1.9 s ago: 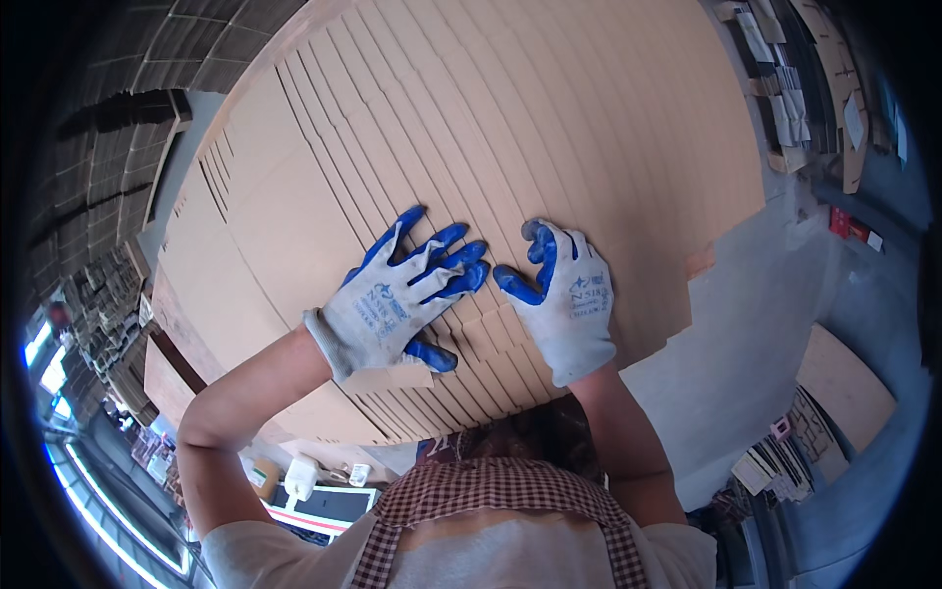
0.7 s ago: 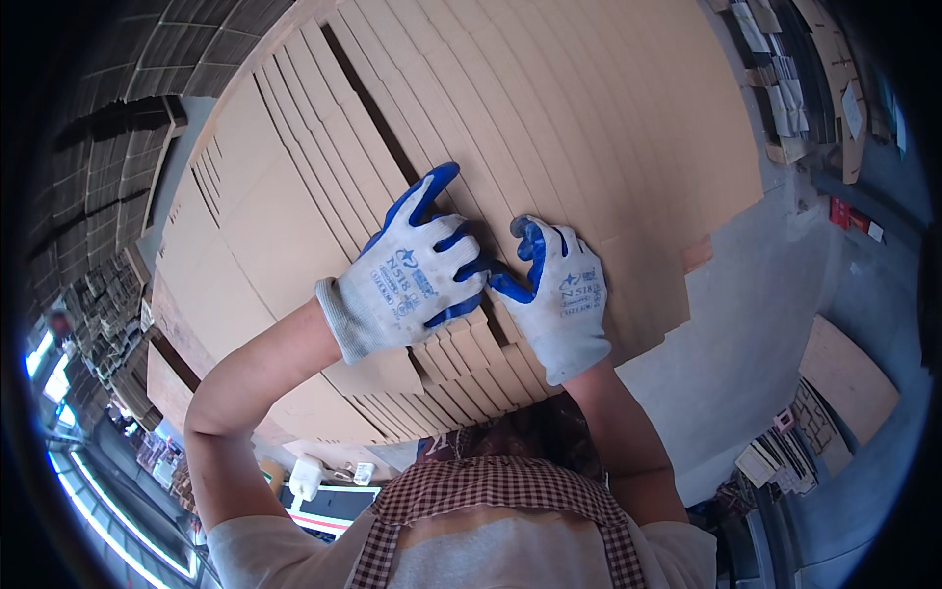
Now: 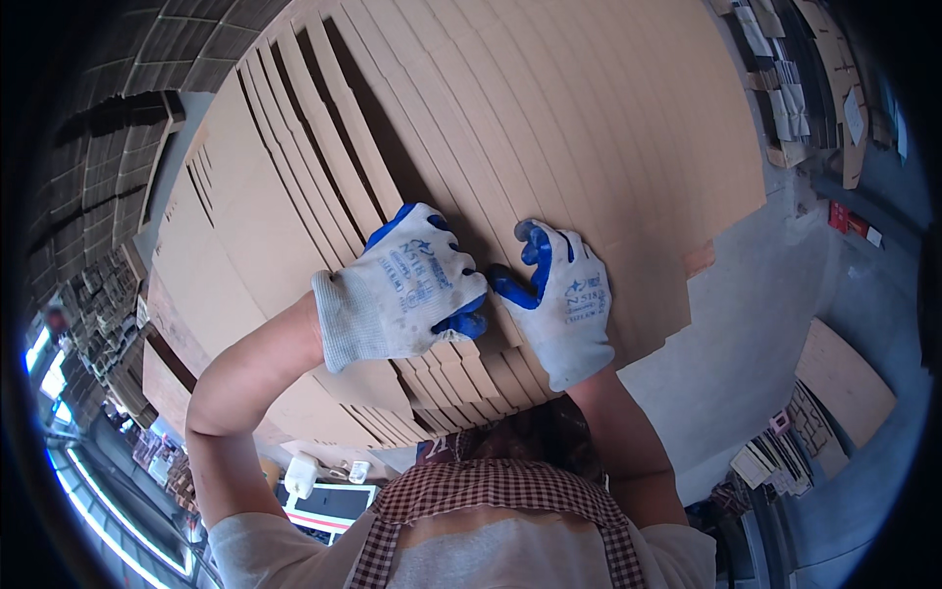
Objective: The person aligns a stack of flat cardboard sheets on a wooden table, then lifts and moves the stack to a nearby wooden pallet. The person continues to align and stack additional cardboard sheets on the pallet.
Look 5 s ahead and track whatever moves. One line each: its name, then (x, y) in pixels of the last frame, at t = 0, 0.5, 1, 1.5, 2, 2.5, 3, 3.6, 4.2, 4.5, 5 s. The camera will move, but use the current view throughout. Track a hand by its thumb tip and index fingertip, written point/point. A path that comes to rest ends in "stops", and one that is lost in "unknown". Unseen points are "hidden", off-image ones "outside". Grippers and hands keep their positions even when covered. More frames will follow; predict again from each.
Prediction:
fanned stack of flat brown cardboard sheets: (453, 184) (451, 183) (446, 183) (443, 187) (446, 182) (427, 189) (414, 197) (412, 197) (413, 202) (407, 204) (403, 203)
left hand: (431, 326)/(462, 289) (463, 292)/(452, 286) (470, 291)/(475, 284) (459, 271)/(479, 269) (459, 265)/(483, 264) (412, 316)/(421, 276) (437, 353)/(456, 270) (431, 361)/(449, 276) (417, 363)/(434, 285) (416, 365)/(430, 285) (419, 379)/(436, 290)
right hand: (495, 273)/(522, 230) (497, 282)/(522, 231) (500, 279)/(520, 233) (508, 271)/(524, 232) (511, 270)/(526, 234) (511, 273)/(533, 233) (458, 287)/(473, 220) (458, 284)/(476, 214) (438, 313)/(455, 222) unknown

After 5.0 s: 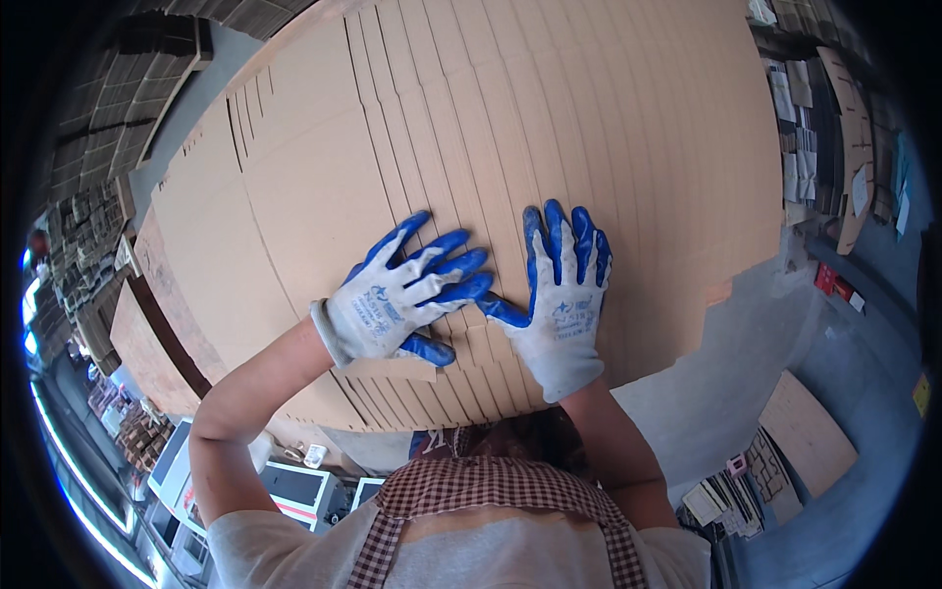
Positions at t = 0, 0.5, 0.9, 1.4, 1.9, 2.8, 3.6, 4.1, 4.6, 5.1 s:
fanned stack of flat brown cardboard sheets: (471, 183) (463, 181) (459, 180) (452, 184) (444, 184) (447, 181) (460, 189) (455, 189) (452, 183) (473, 178)
left hand: (451, 365)/(488, 276) (462, 357)/(496, 264) (437, 356)/(458, 259) (425, 355)/(449, 263) (411, 299)/(388, 206) (407, 292)/(388, 207) (403, 240)/(396, 166) (404, 244)/(395, 169) (408, 244)/(399, 167) (402, 175)/(393, 85)
right hand: (484, 298)/(531, 210) (483, 300)/(533, 212) (452, 310)/(495, 219) (448, 306)/(492, 218) (428, 309)/(468, 218) (429, 304)/(465, 216) (443, 396)/(437, 372) (439, 388)/(434, 376) (445, 383)/(438, 373) (482, 382)/(465, 377)

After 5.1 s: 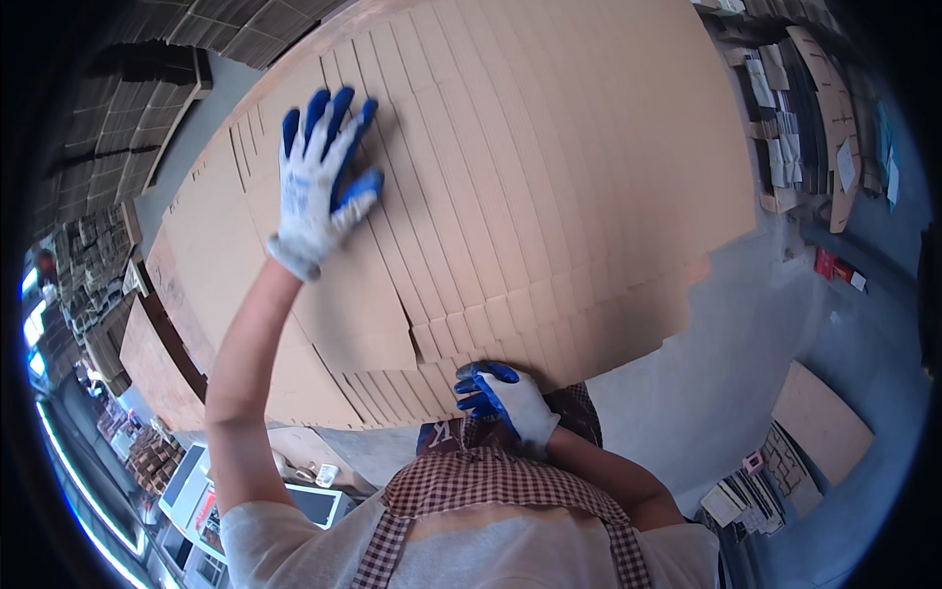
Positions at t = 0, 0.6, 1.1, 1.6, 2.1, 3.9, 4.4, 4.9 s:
fanned stack of flat brown cardboard sheets: (453, 180) (472, 175) (470, 172) (470, 171) (472, 167) (488, 162) stops
left hand: (389, 179)/(377, 103) (416, 30)/(418, 7) (416, 38)/(415, 6) (415, 27)/(407, 11) (423, 17)/(422, 3) (485, 280)/(475, 223) (550, 276)/(559, 210) (444, 241)/(452, 183)
right hand: (476, 373)/(461, 371) (476, 348)/(456, 364) (479, 345)/(457, 366) (483, 341)/(457, 365) (488, 339)/(464, 362) (517, 329)/(523, 284) (575, 262)/(592, 222) (555, 308)/(568, 270)

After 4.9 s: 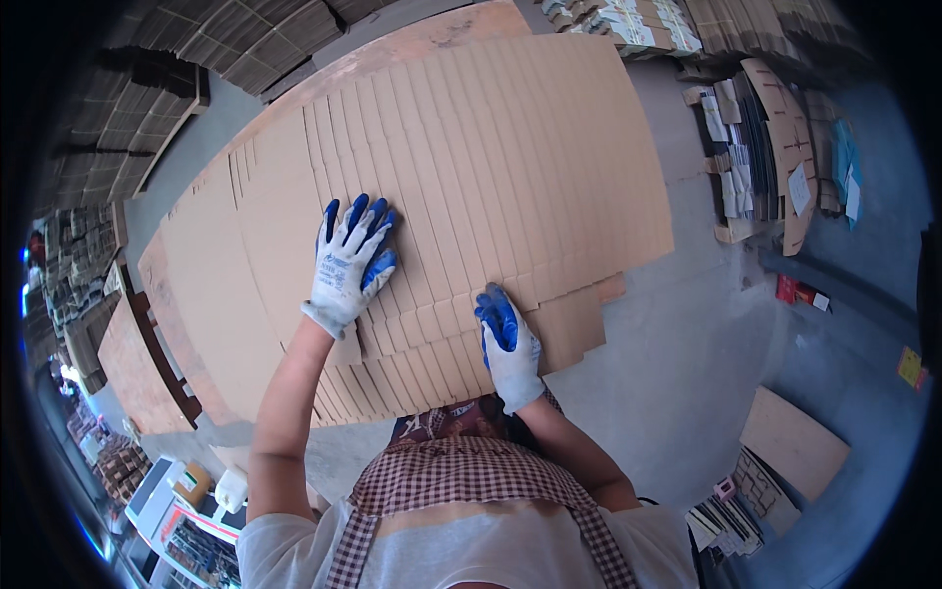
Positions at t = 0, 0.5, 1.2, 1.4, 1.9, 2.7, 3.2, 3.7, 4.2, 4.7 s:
fanned stack of flat brown cardboard sheets: (424, 203) (431, 197) (442, 197) (445, 197) (457, 191) (464, 187) (458, 189) (468, 191) stops
left hand: (389, 262)/(396, 216) (469, 264)/(483, 223) (466, 268)/(477, 226) (465, 269)/(476, 224) (471, 264)/(481, 222) (521, 225)/(536, 210) (507, 216)/(527, 211) (509, 217)/(543, 207) (510, 218)/(523, 220) (506, 222)/(523, 221)
right hand: (480, 320)/(492, 289) (488, 254)/(511, 213) unknown

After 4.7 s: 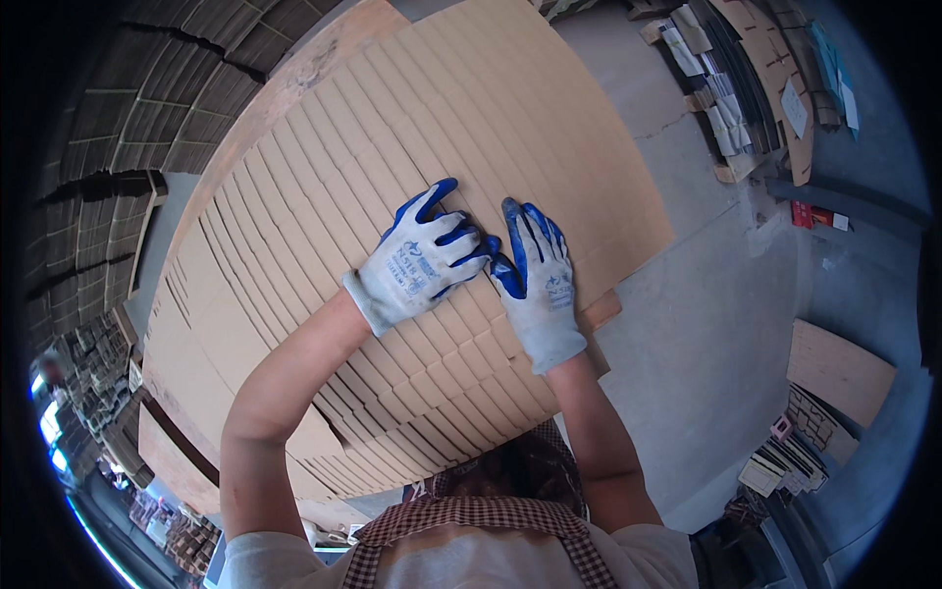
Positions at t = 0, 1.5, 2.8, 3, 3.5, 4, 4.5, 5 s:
fanned stack of flat brown cardboard sheets: (397, 247) (406, 238) (407, 234) (408, 236) (410, 228) (414, 222) (415, 225) (399, 233)
left hand: (455, 266)/(474, 260) (467, 243)/(496, 225) (483, 224)/(504, 209) (489, 242)/(511, 206) (494, 175)/(523, 132) (482, 163)/(502, 136) stops
right hand: (495, 252)/(507, 205) (523, 237)/(526, 195) (528, 235)/(528, 192) (527, 236)/(529, 195) (552, 197)/(567, 151) stops

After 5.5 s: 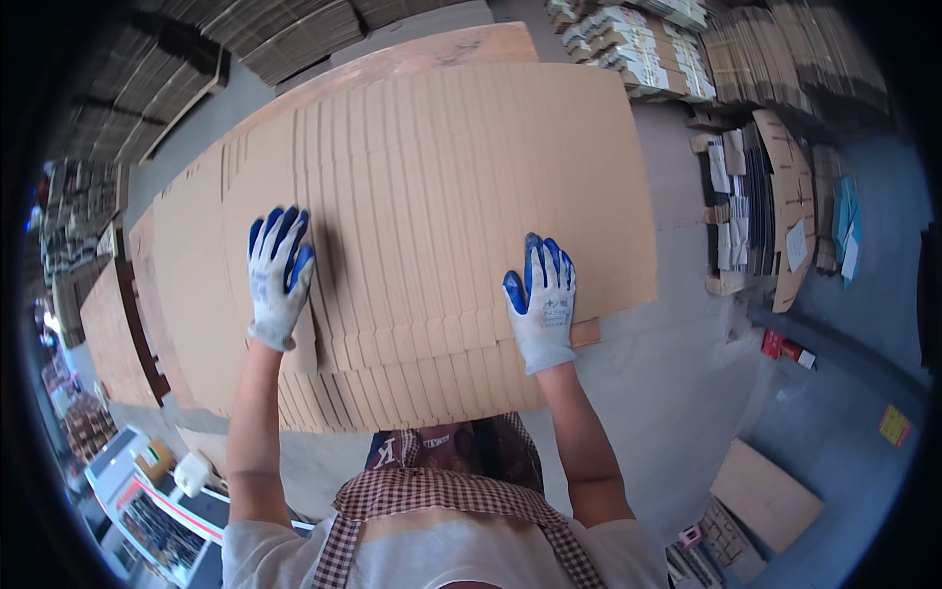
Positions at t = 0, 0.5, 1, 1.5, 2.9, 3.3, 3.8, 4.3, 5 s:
fanned stack of flat brown cardboard sheets: (405, 228) (355, 236) (353, 241) (372, 235) (372, 236) stops
left hand: (302, 252)/(301, 217) (317, 329)/(304, 294) (329, 322)/(327, 283) (343, 290)/(343, 252) (400, 252)/(425, 236) (406, 248)/(423, 239) (404, 248)/(422, 238) (371, 210)/(391, 185) (373, 210)/(394, 183)
right hand: (509, 274)/(529, 238) (453, 318)/(464, 282) (426, 361)/(443, 338) (400, 356)/(423, 338) (437, 306)/(461, 276) (437, 308)/(461, 278) unknown

